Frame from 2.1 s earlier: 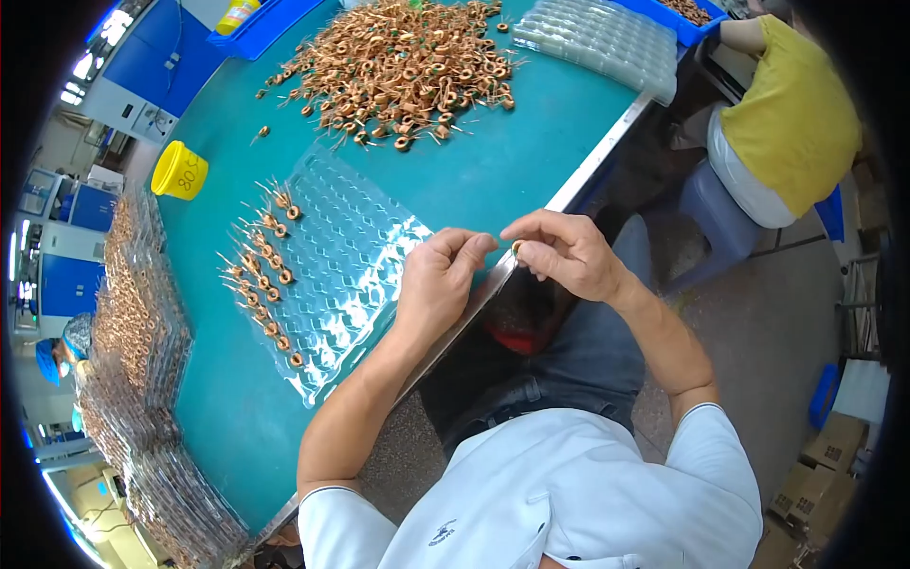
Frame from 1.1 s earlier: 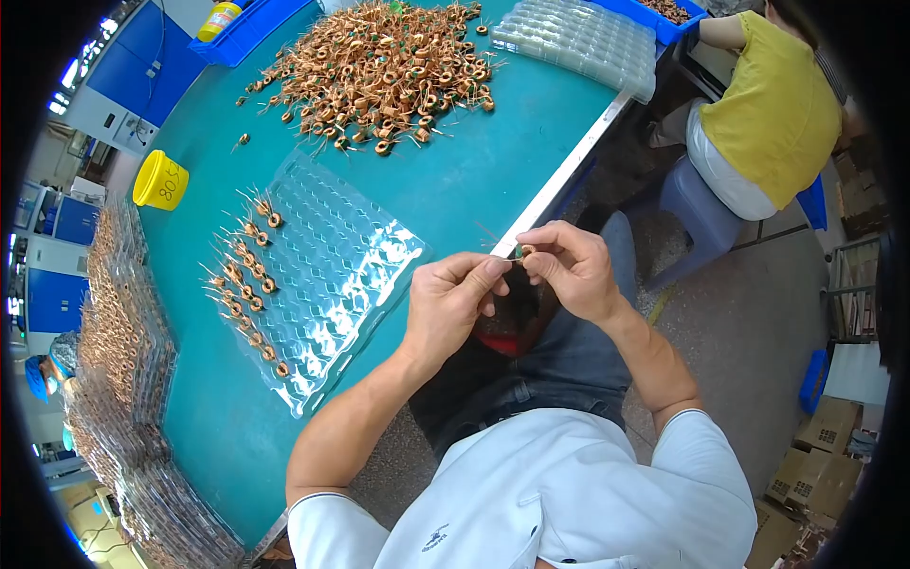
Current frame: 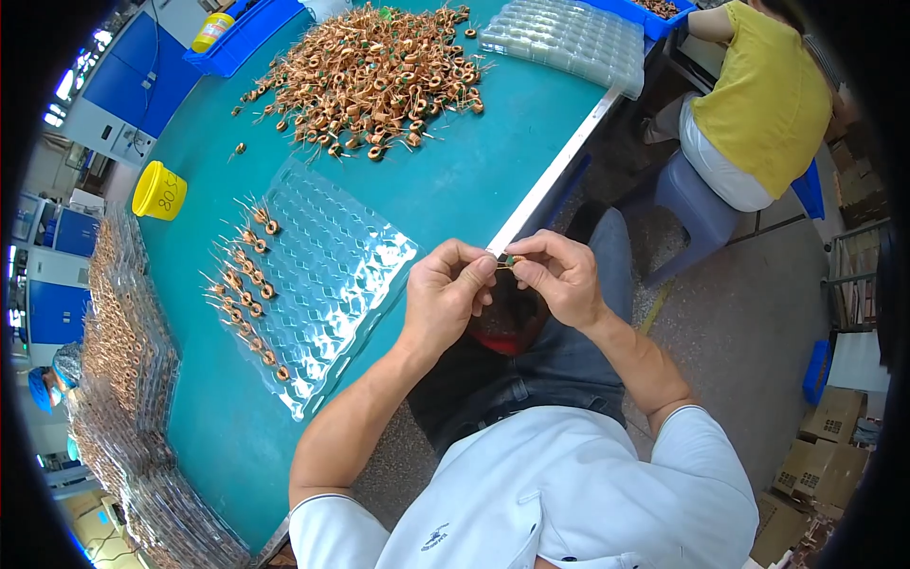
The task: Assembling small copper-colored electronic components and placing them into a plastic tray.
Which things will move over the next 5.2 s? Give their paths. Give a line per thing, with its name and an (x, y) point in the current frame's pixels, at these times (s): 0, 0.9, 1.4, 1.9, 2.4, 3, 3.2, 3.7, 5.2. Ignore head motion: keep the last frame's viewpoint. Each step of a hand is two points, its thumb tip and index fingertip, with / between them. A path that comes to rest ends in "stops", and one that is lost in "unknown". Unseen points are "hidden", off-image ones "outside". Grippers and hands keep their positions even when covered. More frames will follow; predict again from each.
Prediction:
copper wire ring coil: (509, 262) (520, 263) (523, 269) (512, 266) (521, 283) (332, 293) (245, 317) hidden (268, 324)
copper wire ring coil: hidden hidden hidden hidden hidden hidden (466, 105) (474, 203) (541, 266)
left hand: (491, 257)/(489, 264) (494, 267)/(491, 264) (497, 262)/(486, 258) (508, 269)/(509, 257) (524, 292)/(513, 288) (344, 284)/(336, 280) (240, 308)/(235, 308) (327, 285)/(303, 257) (528, 282)/(528, 264)
right hand: (516, 266)/(510, 254) (533, 249)/(517, 241) (514, 285)/(520, 263) (524, 273)/(527, 248) (515, 260)/(518, 259) (469, 112)/(467, 94) (467, 113)/(471, 103) (476, 202)/(474, 193) (552, 265)/(545, 252)

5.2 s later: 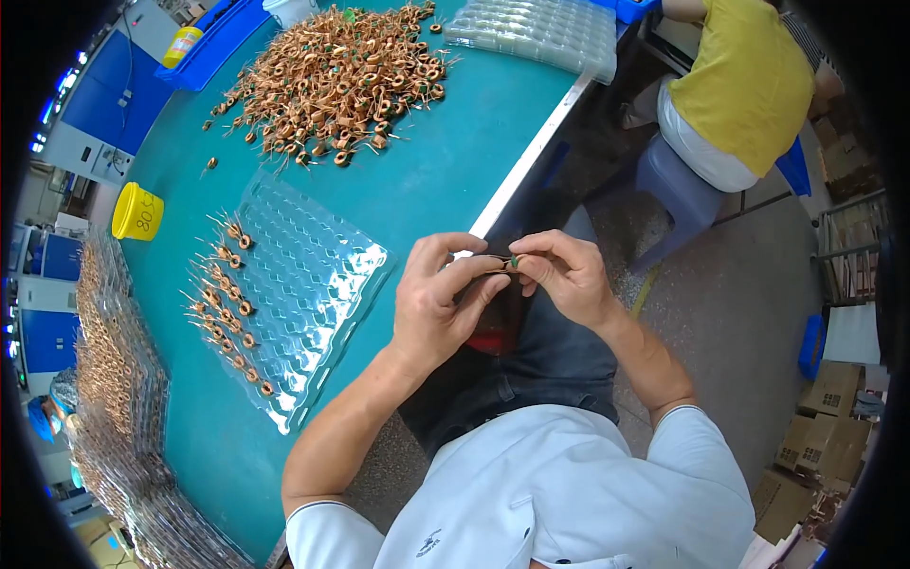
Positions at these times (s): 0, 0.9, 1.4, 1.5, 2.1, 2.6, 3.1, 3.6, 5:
copper wire ring coil: (512, 263) (512, 260) (506, 273) (510, 266) (500, 274) (512, 286) (350, 291) (247, 312) (253, 317)
copper wire ring coil: hidden hidden hidden hidden hidden hidden hidden (392, 113) (467, 267)
left hand: (500, 280)/(497, 262) (492, 274)/(488, 267) (480, 262)/(479, 258) (483, 251)/(477, 250) (506, 272)/(506, 257) (518, 293)/(513, 289) (349, 292)/(340, 283) (236, 309)/(237, 313) (438, 283)/(439, 248)
right hand: (523, 262)/(516, 248) (509, 271)/(513, 252) (504, 282)/(508, 263) (508, 276)/(511, 257) (505, 290)/(514, 273) (516, 267)/(517, 263) (386, 152)/(385, 136) (396, 119)/(396, 112) (473, 268)/(464, 259)

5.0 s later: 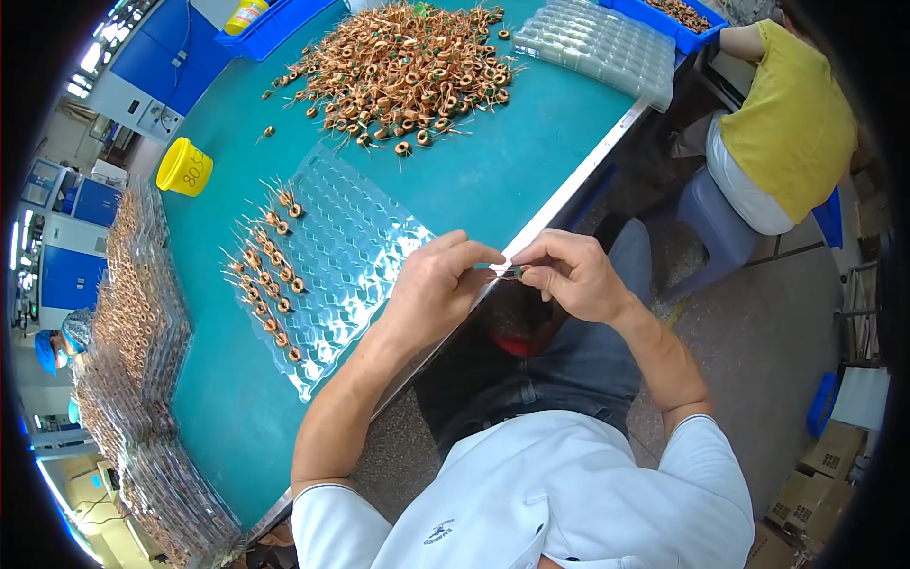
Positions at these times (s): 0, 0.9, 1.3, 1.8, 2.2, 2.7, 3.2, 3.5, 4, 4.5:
copper wire ring coil: (522, 270) (534, 279) (520, 273) (523, 285) (313, 306) (292, 321) stops
copper wire ring coil: (402, 148) (402, 148) (402, 148) (402, 148) (407, 148) (428, 174) (438, 174) (466, 201) (493, 233) (509, 235)
left hand: (490, 281)/(496, 249) (510, 270)/(499, 264) (527, 278)/(527, 260) (519, 291)/(521, 293) (315, 303)/(304, 296) (279, 317)/(274, 318) (388, 268)/(371, 237) (453, 220)/(443, 204) (471, 229)/(479, 236) (477, 239)/(488, 247)
right hand: (525, 272)/(518, 262) (533, 288)/(538, 271) (524, 293)/(529, 273) (517, 265)/(516, 265) (422, 152)/(398, 151) (455, 174)/(417, 175) (439, 179)/(426, 169) (461, 207)/(440, 181) (493, 241)/(484, 219) (506, 242)/(500, 231)

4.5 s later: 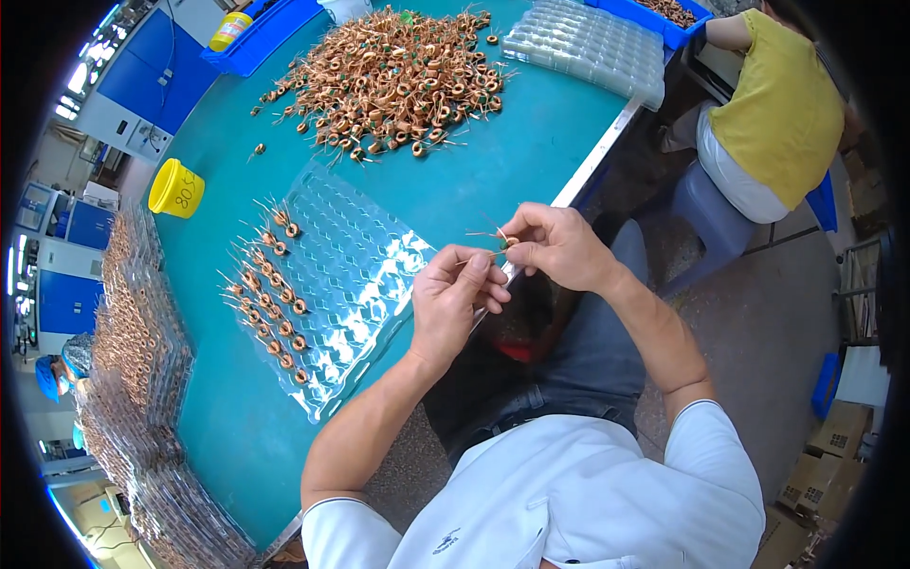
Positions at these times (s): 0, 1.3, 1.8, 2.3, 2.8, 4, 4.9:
copper wire ring coil: (509, 243) (543, 265) (538, 277) (542, 276) (532, 280) (307, 361) (311, 359)
copper wire ring coil: (418, 148) (418, 148) (418, 148) (418, 148) (418, 148) (458, 171) (534, 266)
left hand: (479, 252)/(491, 258) (515, 271)/(513, 261) (522, 274)/(521, 272) (538, 277)/(532, 250) (540, 287)/(532, 279) (298, 360)/(291, 359) (494, 286)/(512, 271)
right hand: (508, 253)/(502, 242) (552, 252)/(531, 234) (538, 286)/(538, 264) (535, 287)/(544, 265) (539, 262)/(538, 262) (458, 164)/(451, 165) (530, 266)/(523, 254)

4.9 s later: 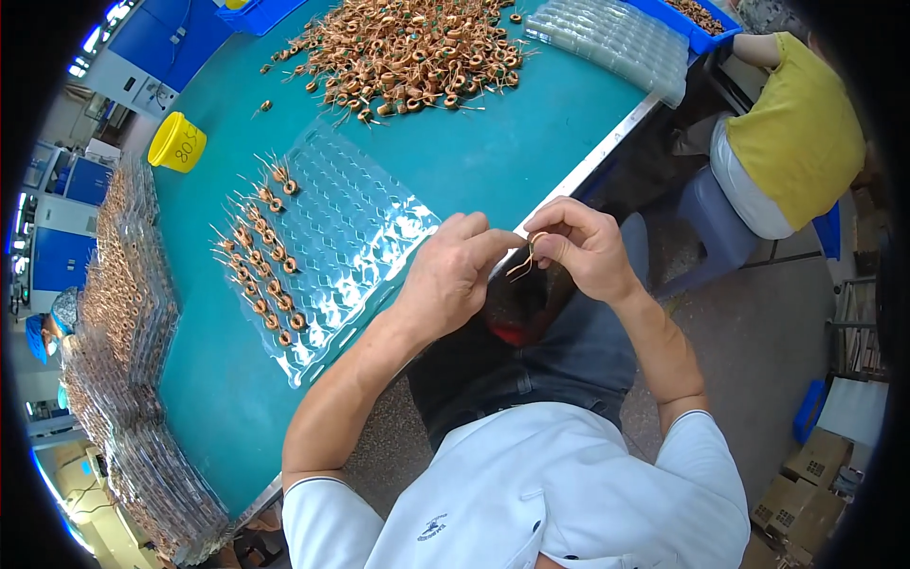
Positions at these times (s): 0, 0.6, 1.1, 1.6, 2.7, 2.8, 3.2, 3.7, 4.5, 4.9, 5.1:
copper wire ring coil: (537, 242) (543, 250) (549, 257) (561, 248) (415, 308) (331, 321) (299, 356) stops
copper wire ring coil: hidden hidden hidden hidden hidden hidden (468, 87) (493, 233) (528, 252) (542, 257) (541, 267)
left hand: (494, 257)/(514, 244) (510, 263)/(519, 239) (523, 265)/(527, 256) (548, 272)/(533, 248) (426, 314)/(405, 292) (329, 328)/(313, 324) (288, 349)/(288, 351) (476, 256)/(476, 242) (527, 281)/(508, 248) (515, 273)/(519, 243) (519, 280)/(520, 266)
right hand: (534, 241)/(527, 227) (542, 248)/(536, 235) (542, 269)/(551, 243) (563, 252)/(570, 239) (448, 111)/(451, 95) (443, 114)/(450, 97) (468, 93)/(471, 83) (494, 228)/(487, 221) (524, 249)/(527, 233) (540, 261)/(536, 245) (536, 276)/(540, 251)

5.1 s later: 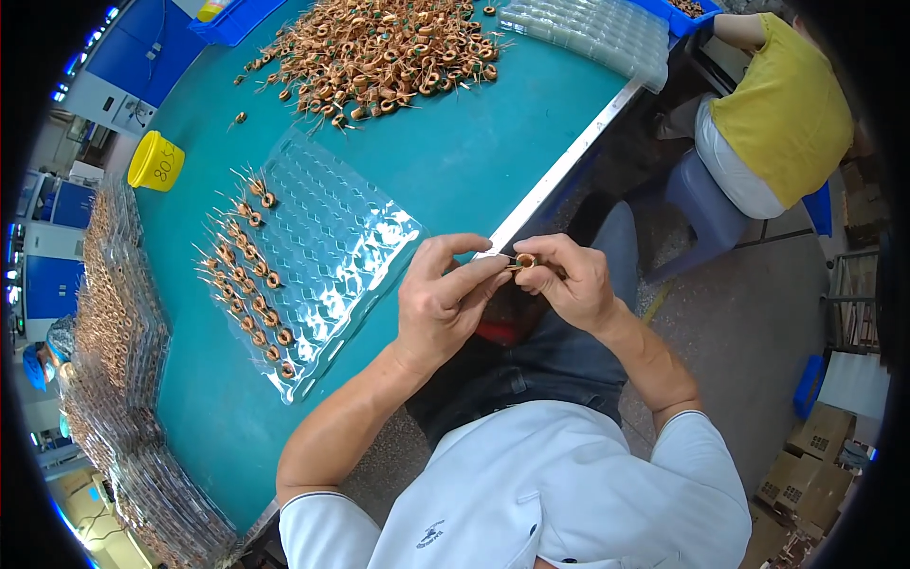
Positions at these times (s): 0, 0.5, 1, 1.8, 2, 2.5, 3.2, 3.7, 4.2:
copper wire ring coil: (525, 262) (534, 266) (505, 268) (490, 250) (496, 252) (506, 267) (331, 225) (246, 237) (246, 237)
left hand: (503, 276)/(503, 262) (505, 265)/(495, 242) (514, 271)/(513, 258) (494, 263)/(496, 249) (499, 265)/(501, 248) (486, 258)/(489, 257) (514, 350)/(511, 342) (513, 351)/(508, 345) (477, 269)/(456, 232)
right hand: (520, 271)/(522, 245) (516, 289)/(534, 261) (530, 268)/(531, 250) (517, 271)/(519, 243) (508, 274)/(508, 248) (511, 273)/(511, 261) (326, 213)/(331, 206) (259, 217)/(260, 206) (346, 123)/(349, 116)

